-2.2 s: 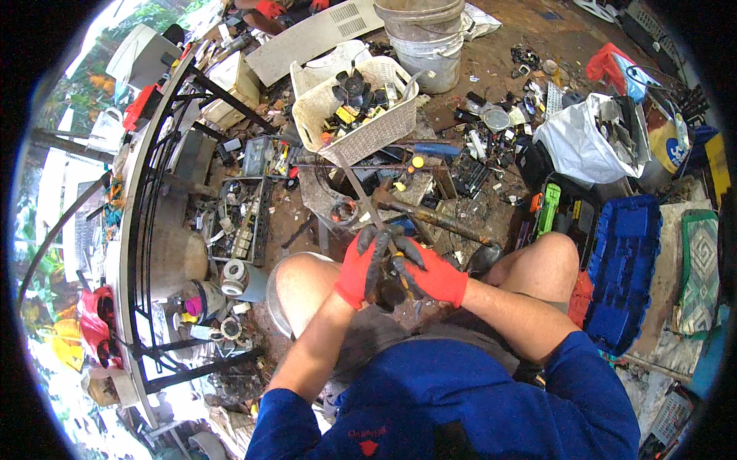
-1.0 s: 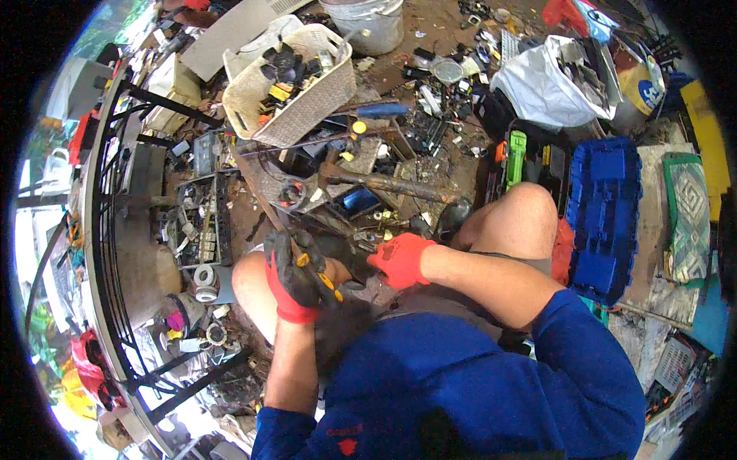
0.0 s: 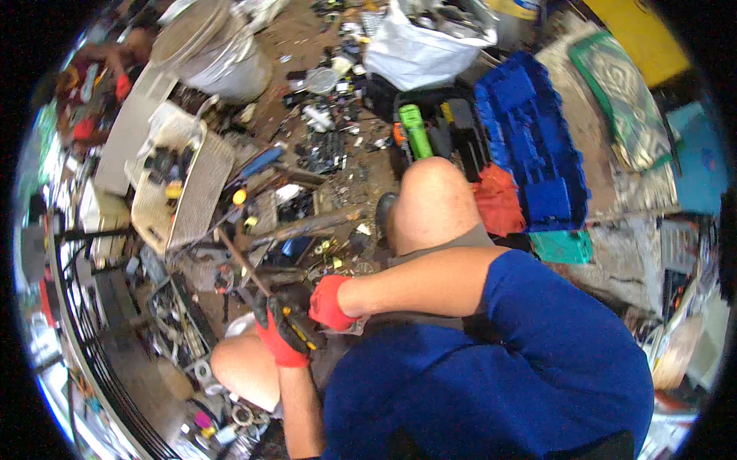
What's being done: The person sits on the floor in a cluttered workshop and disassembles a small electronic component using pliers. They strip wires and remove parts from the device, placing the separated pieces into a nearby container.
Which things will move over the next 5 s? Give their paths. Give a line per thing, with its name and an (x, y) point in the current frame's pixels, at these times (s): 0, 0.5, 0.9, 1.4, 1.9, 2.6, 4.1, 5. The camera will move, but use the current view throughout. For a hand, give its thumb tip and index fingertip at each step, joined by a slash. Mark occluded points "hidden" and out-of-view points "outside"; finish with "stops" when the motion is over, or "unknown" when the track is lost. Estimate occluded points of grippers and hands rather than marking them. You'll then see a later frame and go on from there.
bunch of long metal tools with yellow-black handles: (267, 290) (220, 298) (481, 138) (496, 203) (486, 247) (486, 247) (486, 247) hidden
cream woven plastic basket of parts: (182, 182) (182, 182) (182, 182) (182, 182) (182, 182) (169, 186) (202, 143) (486, 154)
left hand: (275, 303)/(274, 294) (252, 311)/(246, 292) (211, 364)/(207, 339) (195, 384)/(192, 364) (209, 390)/(190, 378) (192, 238)/(166, 219) (164, 230)/(153, 216) (428, 153)/(438, 145)
right hand: (338, 321)/(332, 315) (288, 340)/(266, 316) (473, 186)/(473, 154) (493, 223)/(510, 206) (461, 161)/(460, 132) (337, 200)/(332, 177) (198, 144)/(206, 139) (518, 202)/(520, 199)

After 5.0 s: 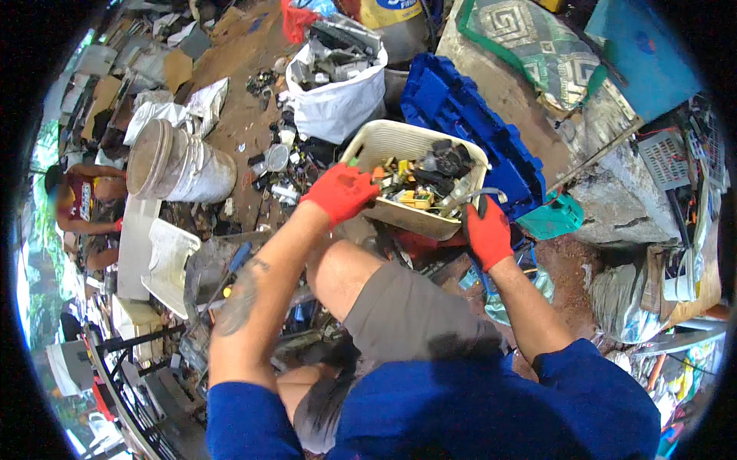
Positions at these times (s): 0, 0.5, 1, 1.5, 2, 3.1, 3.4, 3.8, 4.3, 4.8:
cream woven plastic basket of parts: (415, 178) (427, 191) (417, 190) stops
rusty hammer: (283, 303) (283, 303) (283, 303) (286, 306) (221, 361) hidden hidden hidden hidden hidden
small round motor part with copper windings: (240, 357) (240, 357) (240, 357) (213, 371) (317, 425) (329, 401) (329, 401) hidden hidden hidden
clear round bowl of copper scrap: (272, 452) (272, 452) (272, 452) (272, 452) (272, 452) (290, 422) stops
screwdriver with yellow-capped black handle: (237, 285) (237, 285) (237, 285) (237, 285) (237, 285) hidden hidden (215, 267) (197, 270) hidden
left hand: (362, 202)/(367, 191) (196, 372)/(192, 360) (252, 372)/(213, 365) (222, 366)/(207, 368) (325, 419)/(303, 428) (343, 413)/(348, 405) (341, 412)/(349, 400) (345, 414)/(353, 404) (348, 418)/(356, 408) (341, 411)/(349, 403)
right hand: (465, 207)/(472, 202) (468, 222)/(460, 240) (306, 304)/(283, 278) (298, 318)/(291, 292) (258, 360)/(237, 341) (214, 313)/(197, 290) (233, 287)/(230, 273) (217, 281)/(216, 258) (198, 284)/(198, 261) (255, 257)/(247, 227)

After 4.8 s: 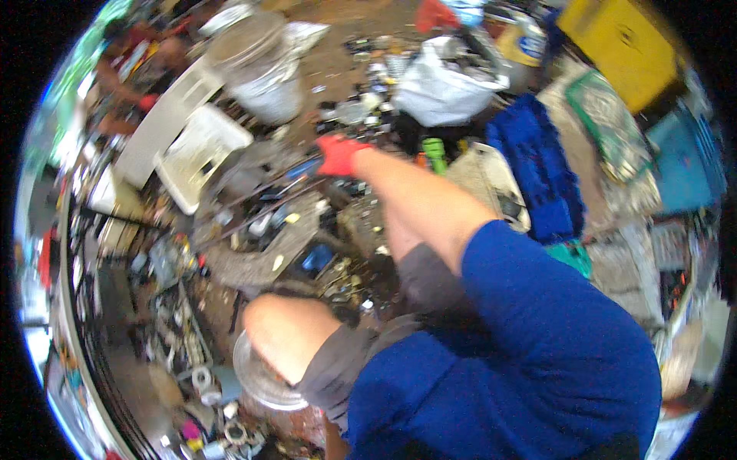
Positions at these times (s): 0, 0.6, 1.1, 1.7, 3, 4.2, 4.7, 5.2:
rusty hammer: hidden hidden (321, 360) (335, 384) (130, 262) (588, 187) (594, 186) (601, 184)
clear round bowl of copper scrap: (274, 368) (273, 367) (279, 363) (301, 405) (123, 320) (539, 143) (526, 155) (526, 155)
blue-handled tool: (303, 168) (322, 152) hidden hidden hidden hidden hidden hidden
left hand: (310, 381)/(319, 375) (309, 387)/(317, 381) (327, 363)/(330, 359) (324, 434)/(327, 434) (136, 439)/(139, 429) (411, 116)/(407, 110) (261, 310)/(254, 301) (323, 306)/(312, 294)
right hand: (316, 177)/(318, 147) (340, 163)/(350, 142) (527, 186)/(531, 191) (519, 178)/(524, 164) (247, 361)/(237, 255) (566, 205)/(576, 189) (584, 164)/(594, 144) (376, 150)/(375, 138)

